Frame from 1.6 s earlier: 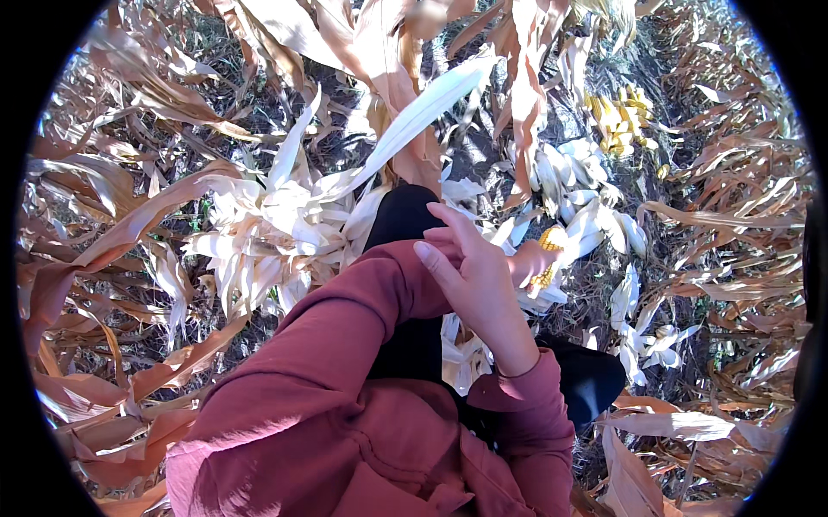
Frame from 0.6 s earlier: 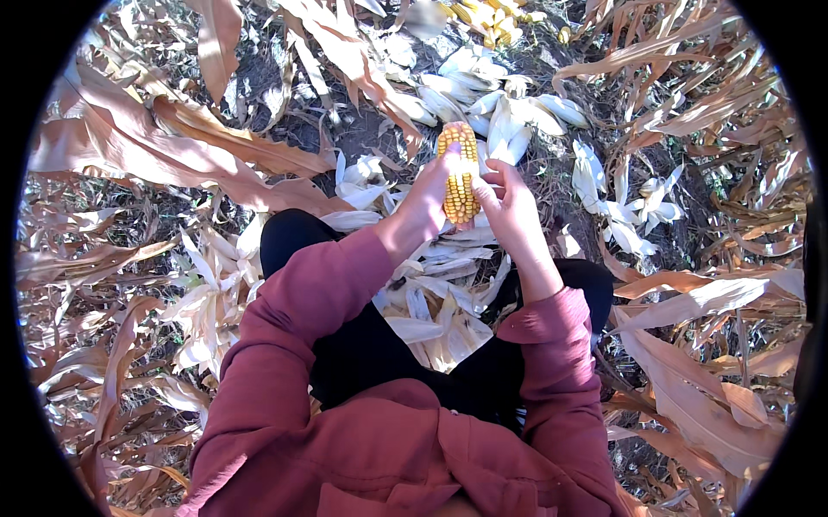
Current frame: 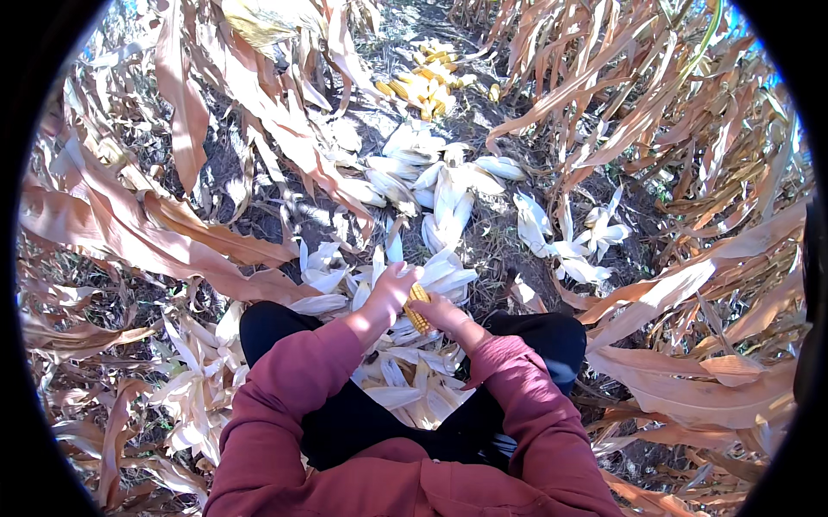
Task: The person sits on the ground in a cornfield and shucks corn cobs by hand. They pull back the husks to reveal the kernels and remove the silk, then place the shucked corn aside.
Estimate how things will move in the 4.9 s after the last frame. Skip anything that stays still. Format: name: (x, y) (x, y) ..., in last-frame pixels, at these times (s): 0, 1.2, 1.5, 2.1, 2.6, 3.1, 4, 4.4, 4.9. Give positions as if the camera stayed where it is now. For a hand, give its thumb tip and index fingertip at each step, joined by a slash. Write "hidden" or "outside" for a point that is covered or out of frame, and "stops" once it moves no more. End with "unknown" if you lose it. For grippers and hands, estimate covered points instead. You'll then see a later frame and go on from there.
left hand: (418, 269)/(416, 268) (414, 252)/(414, 252) (419, 260)/(421, 261) (421, 272)/(428, 269) (424, 290)/(419, 288) (430, 250)/(425, 252) (426, 256)/(426, 265) (406, 244)/(400, 260) (387, 234)/(394, 255)
right hand: (409, 304)/(417, 306) (438, 272)/(434, 272) (424, 285)/(421, 284) (427, 286)/(432, 276) (426, 353)/(421, 336) (458, 353)/(440, 327) (455, 338)/(440, 315) (441, 330)/(435, 306) (487, 260)/(489, 229)

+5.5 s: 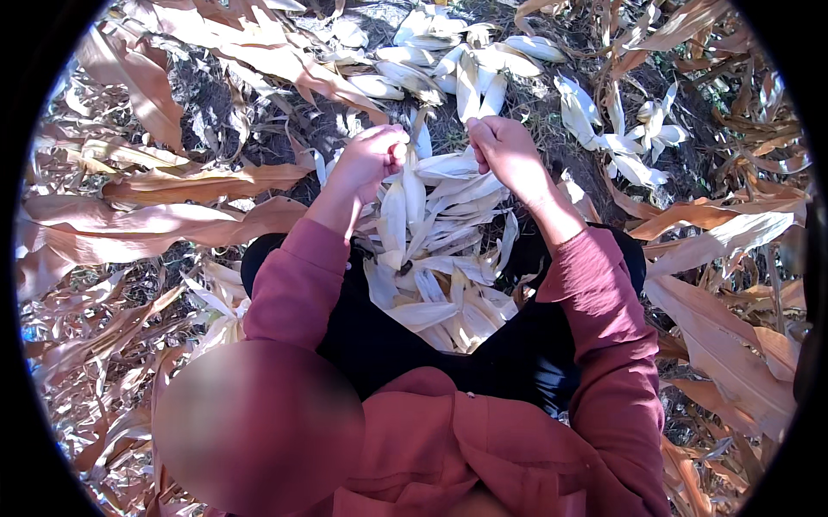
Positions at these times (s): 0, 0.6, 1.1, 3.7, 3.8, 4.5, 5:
ear of corn in pale husk: (449, 165) (449, 165) (429, 141) (302, 132) (326, 127) (370, 97) (312, 105)
bunch of outer corn husks: hidden hidden hidden hidden hidden (463, 135) (426, 154)
left hand: (400, 129)/(401, 140) (306, 105)/(324, 115) (304, 106)/(322, 117) (379, 108)/(374, 98) (404, 117)/(392, 104) (411, 112)/(416, 101) (343, 92)/(352, 90)
right hand: (471, 121)/(476, 151) (452, 185)/(456, 190) (418, 176)/(419, 186) (394, 141)/(415, 92) (411, 124)/(456, 76) (487, 87)/(469, 97) (408, 147)/(418, 141)

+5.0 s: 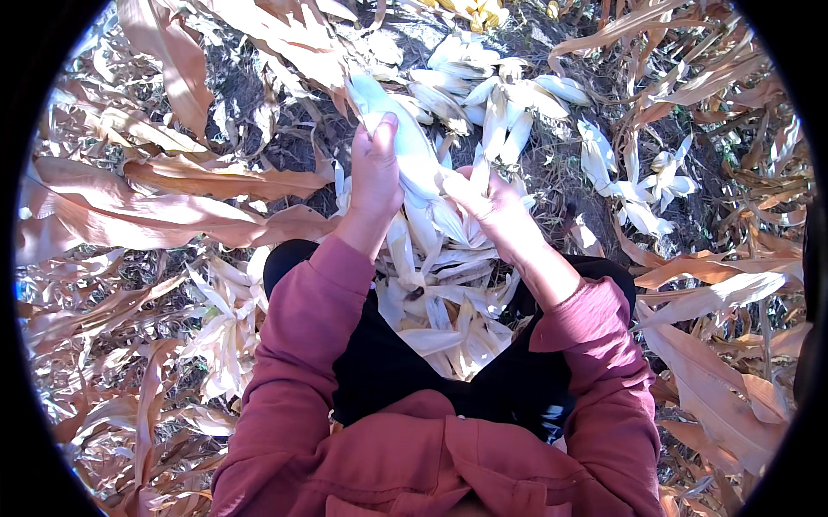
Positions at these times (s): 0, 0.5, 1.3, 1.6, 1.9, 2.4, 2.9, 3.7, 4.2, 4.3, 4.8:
ear of corn in pale husk: (399, 140) (414, 150) (425, 181) (407, 143) (436, 164) (461, 184) (426, 161) (439, 170) (437, 173) (432, 172) (506, 164)
bunch of outer corn husks: (463, 191) (440, 226) (466, 222) (558, 131) (648, 118) (128, 294) hidden hidden hidden hidden hidden
left hand: (392, 116)/(399, 114) (401, 120)/(424, 127) (406, 127)/(425, 136) (366, 133)/(383, 136) (402, 140)/(416, 146) (434, 153)/(444, 161) (383, 130)/(388, 129) (404, 133)/(436, 135) (406, 142)/(435, 138) stops
right hand: (450, 183)/(455, 176) (430, 225)/(450, 226) (474, 232)/(466, 221) (558, 143)/(556, 133) (659, 123)/(661, 120) (199, 401)/(162, 366) (456, 200)/(479, 195) (446, 199)/(446, 198) (446, 203)/(433, 201) (443, 198)/(451, 188) (505, 157)/(496, 157)

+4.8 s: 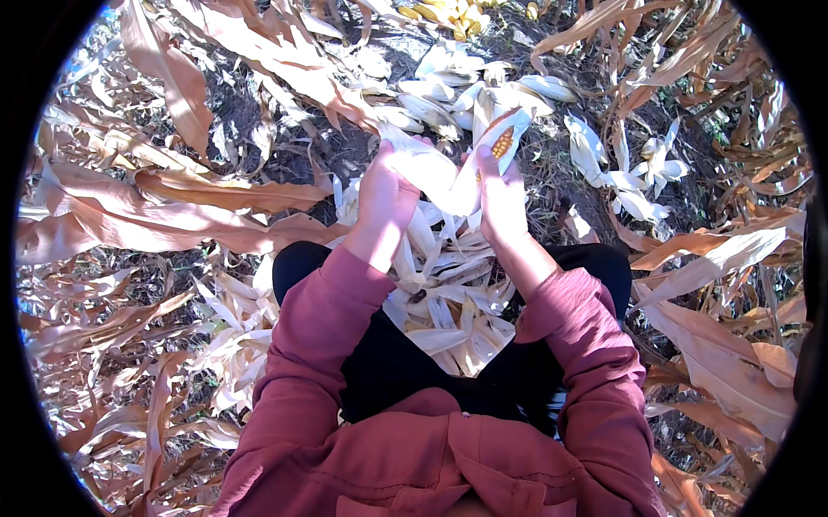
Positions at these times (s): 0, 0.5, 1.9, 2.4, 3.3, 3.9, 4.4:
ear of corn in pale husk: (489, 158) (527, 146) (450, 162) (412, 154) (448, 145) (479, 165) (468, 157)
white inner husk leaf: hidden hidden (470, 145) (423, 230) (483, 312) hidden hidden
left hand: (388, 142)/(414, 139) (487, 204)/(489, 203) (438, 158)/(468, 157) (389, 135)/(435, 156) (461, 160)/(450, 144) (490, 189)/(469, 158) (484, 180)/(460, 146)
right hand: (486, 151)/(479, 153) (520, 133)/(515, 128) (483, 164)/(483, 159) (428, 230)/(422, 196) (495, 158)/(495, 152) (516, 141)/(525, 125) (519, 149)/(528, 132)

